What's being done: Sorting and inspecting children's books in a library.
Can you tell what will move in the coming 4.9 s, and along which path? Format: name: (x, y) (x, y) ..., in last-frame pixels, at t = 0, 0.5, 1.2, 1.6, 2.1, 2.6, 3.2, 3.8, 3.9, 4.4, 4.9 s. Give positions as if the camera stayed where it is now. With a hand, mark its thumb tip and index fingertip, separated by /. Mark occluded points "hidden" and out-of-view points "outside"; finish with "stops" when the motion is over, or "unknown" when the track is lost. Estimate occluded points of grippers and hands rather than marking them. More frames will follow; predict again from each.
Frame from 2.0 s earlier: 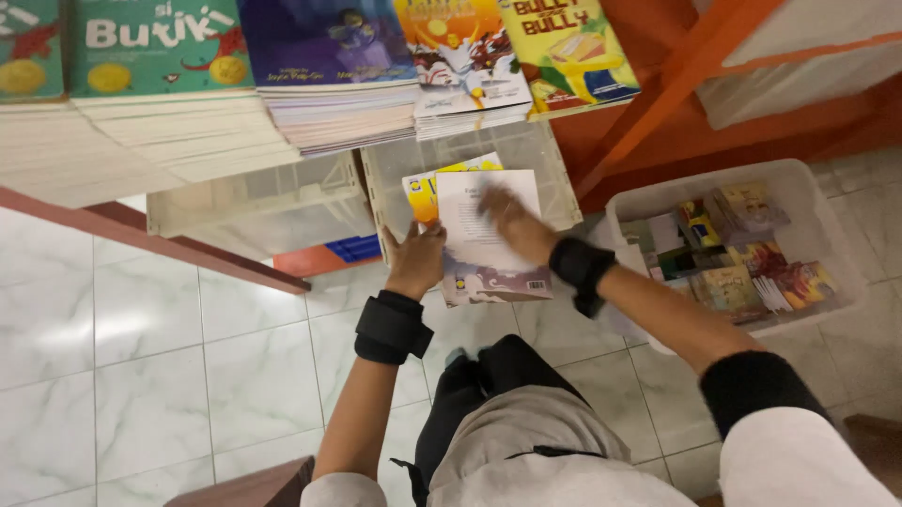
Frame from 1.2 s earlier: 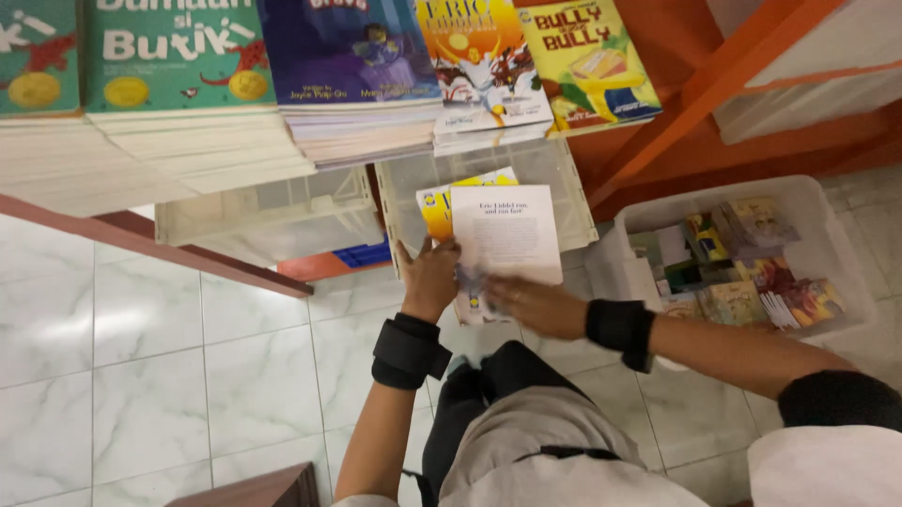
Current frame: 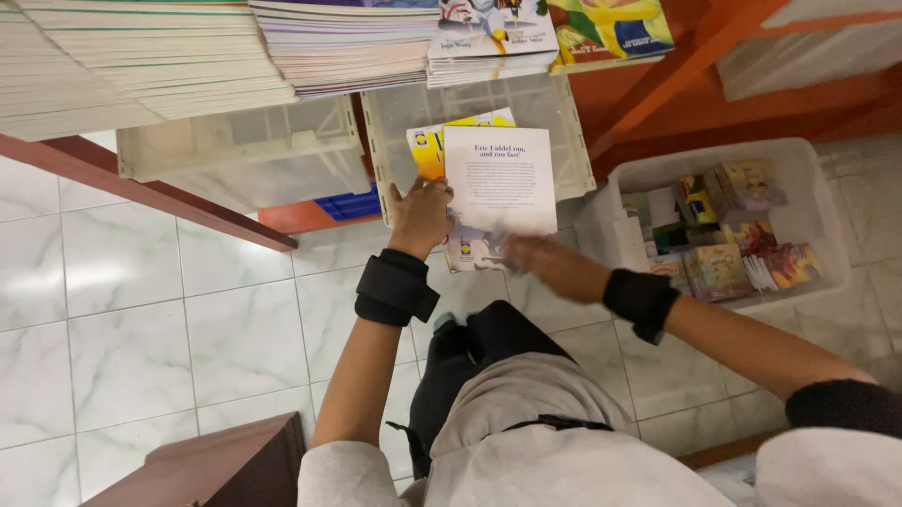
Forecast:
small grey wiping cloth: (502, 245) (461, 246) (487, 216) (511, 134) (471, 161) (447, 231) (463, 204) (490, 184) (474, 232) (550, 130) (466, 259)
left hand: (453, 214)/(448, 197) (448, 229)/(455, 198) (449, 230)/(454, 204) (449, 224)/(455, 196) (444, 225)/(455, 196) (468, 182)/(439, 157) (444, 192)/(439, 170) (437, 199)/(439, 167) (438, 199)/(437, 164) (438, 198)/(444, 189) (437, 198)/(438, 190)
right hand: (528, 264)/(501, 240) (506, 270)/(474, 255) (517, 261)/(495, 230) (533, 168)/(520, 127) (516, 197)/(482, 172) (481, 249)/(446, 219) (493, 252)/(468, 211) (506, 204)/(493, 190) (504, 265)/(477, 240) (550, 170)/(547, 131) (484, 277)/(451, 258)

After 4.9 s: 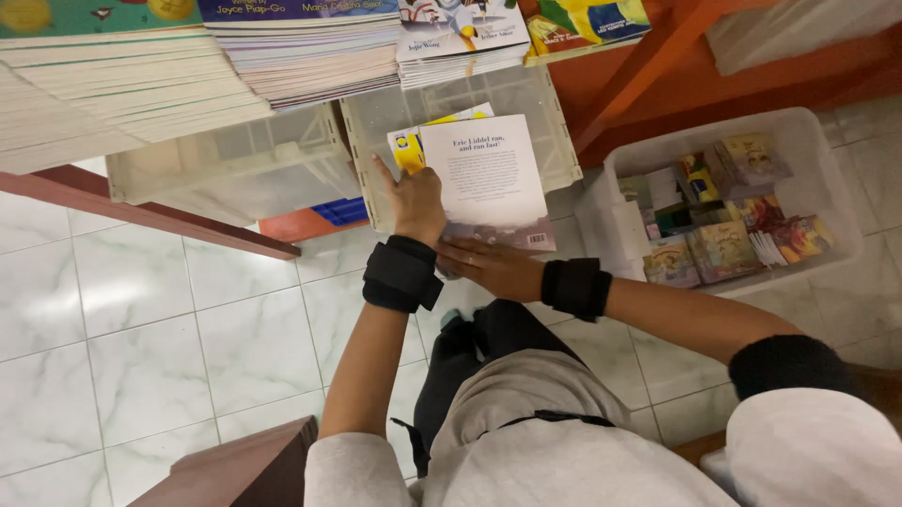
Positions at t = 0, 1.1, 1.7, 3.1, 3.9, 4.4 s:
Eric Liddell picture book: (488, 189) (449, 185) (473, 214) (486, 205) (443, 199) (447, 200)
small grey wiping cloth: (445, 259) (478, 264) (464, 166) (535, 157) stops
left hand: (424, 198)/(425, 190) (453, 191)/(441, 170) (421, 233)/(422, 201) (434, 236)/(428, 209) (447, 191)/(447, 203) (447, 198)/(451, 206)
right hand: (476, 274)/(441, 257) (477, 236)/(460, 206) (486, 201)/(467, 178) (540, 202)/(546, 192) (470, 202)/(456, 191) (460, 204)/(454, 204)

